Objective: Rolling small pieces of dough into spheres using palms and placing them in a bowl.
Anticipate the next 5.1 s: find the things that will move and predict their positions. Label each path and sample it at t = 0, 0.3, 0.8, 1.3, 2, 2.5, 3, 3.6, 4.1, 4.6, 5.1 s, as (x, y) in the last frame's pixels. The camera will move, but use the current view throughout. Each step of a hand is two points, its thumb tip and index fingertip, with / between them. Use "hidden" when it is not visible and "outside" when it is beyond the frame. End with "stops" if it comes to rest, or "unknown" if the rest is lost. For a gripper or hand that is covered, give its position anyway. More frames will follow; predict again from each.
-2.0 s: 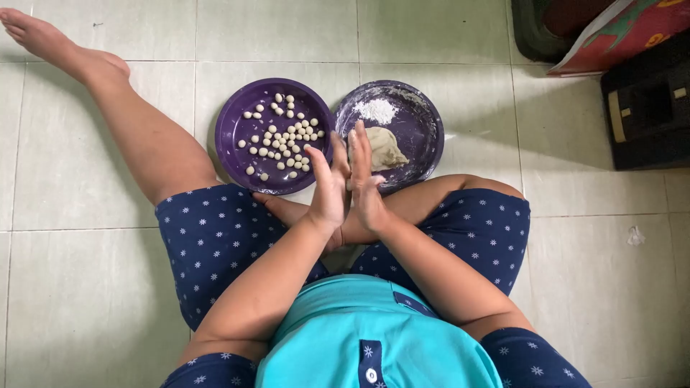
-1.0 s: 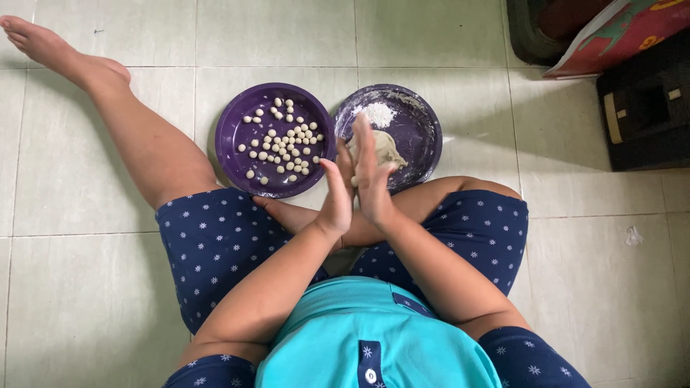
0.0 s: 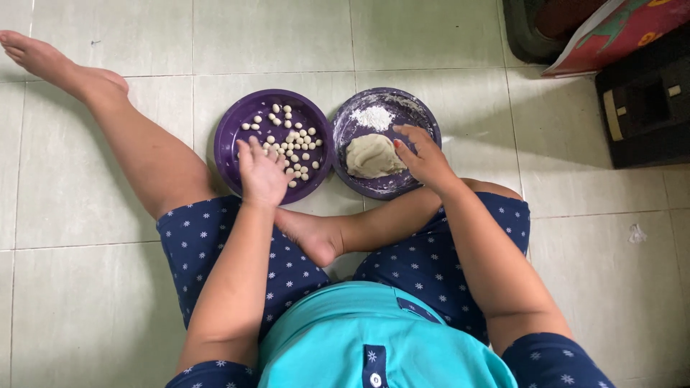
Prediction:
dough strip: hidden hidden hidden (371, 172) (330, 223) (320, 227) (311, 211) (319, 216) (324, 219) (343, 218) (344, 199)
left hand: (233, 139)/(246, 134) (253, 157)/(281, 155) (312, 177)/(333, 186) (325, 172)/(350, 185) (262, 212)/(316, 149) (287, 188)/(297, 149) (295, 185)/(316, 176) (304, 179)/(326, 163) (271, 204)/(306, 167) (315, 166)/(366, 194) (353, 176)/(352, 186)
right hand: (394, 142)/(397, 130) (401, 149)/(404, 135) (384, 165)/(388, 138) (367, 178)/(367, 164) (349, 220)/(322, 169) (349, 202)/(327, 153) (330, 205)/(314, 156) (347, 188)/(330, 144) (332, 205)/(332, 149) (352, 172)/(339, 153) (363, 193)/(360, 176)

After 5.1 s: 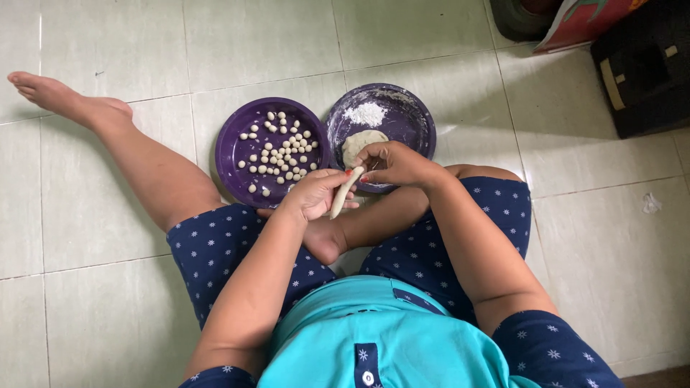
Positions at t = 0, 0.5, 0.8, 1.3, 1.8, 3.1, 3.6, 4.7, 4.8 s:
dough strip: (344, 192) (353, 181) (367, 157) hidden hidden hidden hidden hidden hidden
small dough ball: hidden hidden (407, 118) (383, 146) (331, 172) hidden hidden hidden (335, 212)
left hand: (351, 168)/(352, 179) (365, 164)/(363, 168) (367, 156)/(366, 154) (353, 136)/(366, 134) (283, 145)/(334, 123) (306, 182)/(334, 143) (302, 178)/(324, 144) (284, 200)/(319, 141) (278, 198)/(309, 139)
right hand: (361, 184)/(357, 167) (369, 170)/(369, 158) (401, 122)/(402, 120) (380, 147)/(379, 139) (355, 161)/(337, 128) (390, 204)/(356, 133) (390, 208)/(346, 136) (381, 190)/(338, 131) (376, 195)/(336, 141)

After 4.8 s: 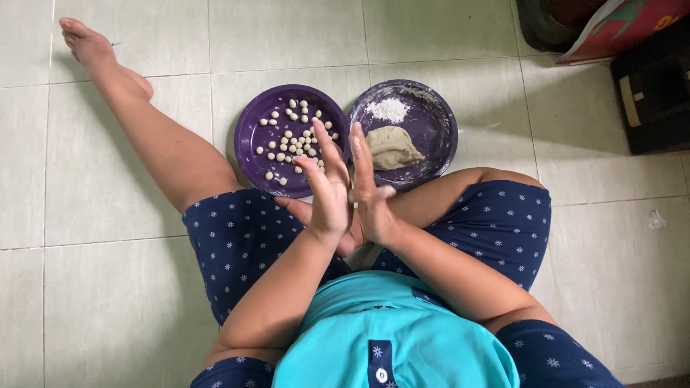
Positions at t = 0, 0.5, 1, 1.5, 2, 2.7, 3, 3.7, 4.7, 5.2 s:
dough strip: hidden hidden hidden hidden hidden (384, 159) (356, 190) (372, 171) (397, 157) (397, 157)
small dough ball: (355, 205) (352, 197) (343, 193) (338, 191) (286, 174) (289, 185) stops
left hand: (288, 186)/(324, 129) (314, 162)/(334, 128) (305, 163)/(345, 130) (312, 163)/(339, 167) (261, 161)/(271, 159) (333, 179)/(330, 169) (358, 192)/(360, 192) (371, 173)/(371, 176) (309, 153)/(356, 146) (309, 185)/(328, 153)
right hand: (394, 191)/(357, 132) (396, 197)/(356, 131) (403, 178)/(369, 115) (362, 165)/(358, 137) (408, 148)/(410, 132) (379, 166)/(379, 154) (358, 195)/(353, 182) (384, 171)/(380, 162) (344, 190)/(337, 183) (354, 222)/(332, 169)

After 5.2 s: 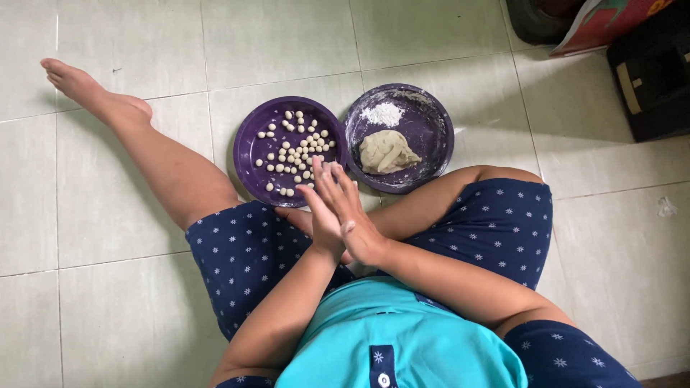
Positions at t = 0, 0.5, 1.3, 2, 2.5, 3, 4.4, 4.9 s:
left hand: (301, 192)/(319, 158) (298, 205)/(345, 144) (285, 200)/(332, 154) (309, 192)/(336, 157) (307, 190)/(326, 155) (281, 204)/(338, 148) (299, 187)/(309, 146) (305, 198)/(316, 155)
right hand: (345, 225)/(321, 175) (376, 224)/(340, 167) (390, 218)/(361, 154) (393, 201)/(363, 147) (394, 207)/(363, 149) (400, 221)/(357, 150) (375, 202)/(360, 148) (390, 197)/(350, 148)

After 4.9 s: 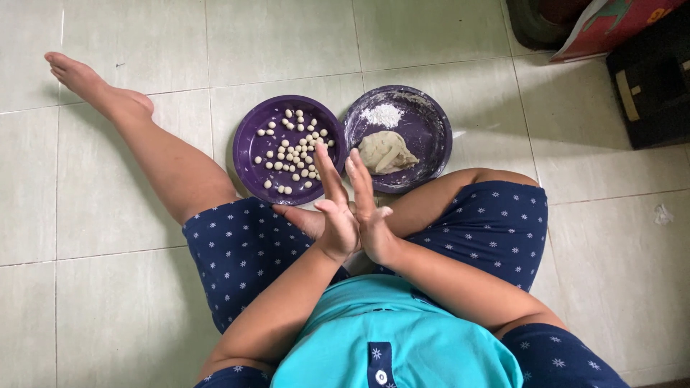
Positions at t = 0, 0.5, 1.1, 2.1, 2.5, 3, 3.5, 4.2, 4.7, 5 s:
dough strip: (387, 158) (387, 158) (387, 158) (387, 158) (387, 161) (342, 187) (329, 210) (365, 199) (382, 195) (359, 195)
left hand: (309, 194)/(323, 152) (285, 189)/(339, 150) (309, 183)/(344, 153) (280, 172)/(285, 173) (317, 177)/(325, 179) (319, 170)/(349, 162) (286, 210)/(296, 185) (302, 199)/(324, 154) (331, 184)/(348, 151) (321, 167)/(325, 143)
right hand: (394, 195)/(356, 147) (400, 214)/(344, 151) (388, 209)/(338, 157) (403, 150)/(404, 135) (391, 168)/(385, 160) (345, 201)/(341, 186) (312, 200)/(306, 159) (379, 171)/(346, 133) (385, 159)/(359, 123) (360, 180)/(341, 143)

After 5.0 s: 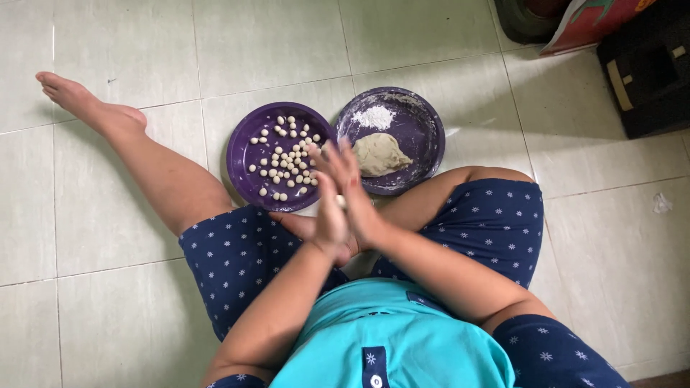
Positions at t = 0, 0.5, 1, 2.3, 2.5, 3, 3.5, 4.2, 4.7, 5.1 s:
dough strip: (341, 202) (354, 194) (352, 199) hidden hidden (381, 151) stops
small dough ball: hidden hidden hidden (396, 132) (365, 163) (329, 186) hidden hidden hidden hidden
left hand: (310, 170)/(315, 145) (331, 156)/(363, 150) (356, 184)/(360, 189) (378, 171)/(374, 142) (341, 146)/(348, 132) (294, 155)/(336, 138) (286, 189)/(311, 152) (305, 170)/(325, 143) (290, 175)/(309, 147) (299, 188)/(320, 158)
right hand: (350, 182)/(330, 144) (350, 152)/(347, 116) (364, 195)/(355, 179) (400, 136)/(396, 132) (372, 165)/(368, 160) (340, 181)/(333, 180) (357, 194)/(328, 154) (369, 160)/(342, 135) (365, 193)/(335, 154) (390, 173)/(355, 134)

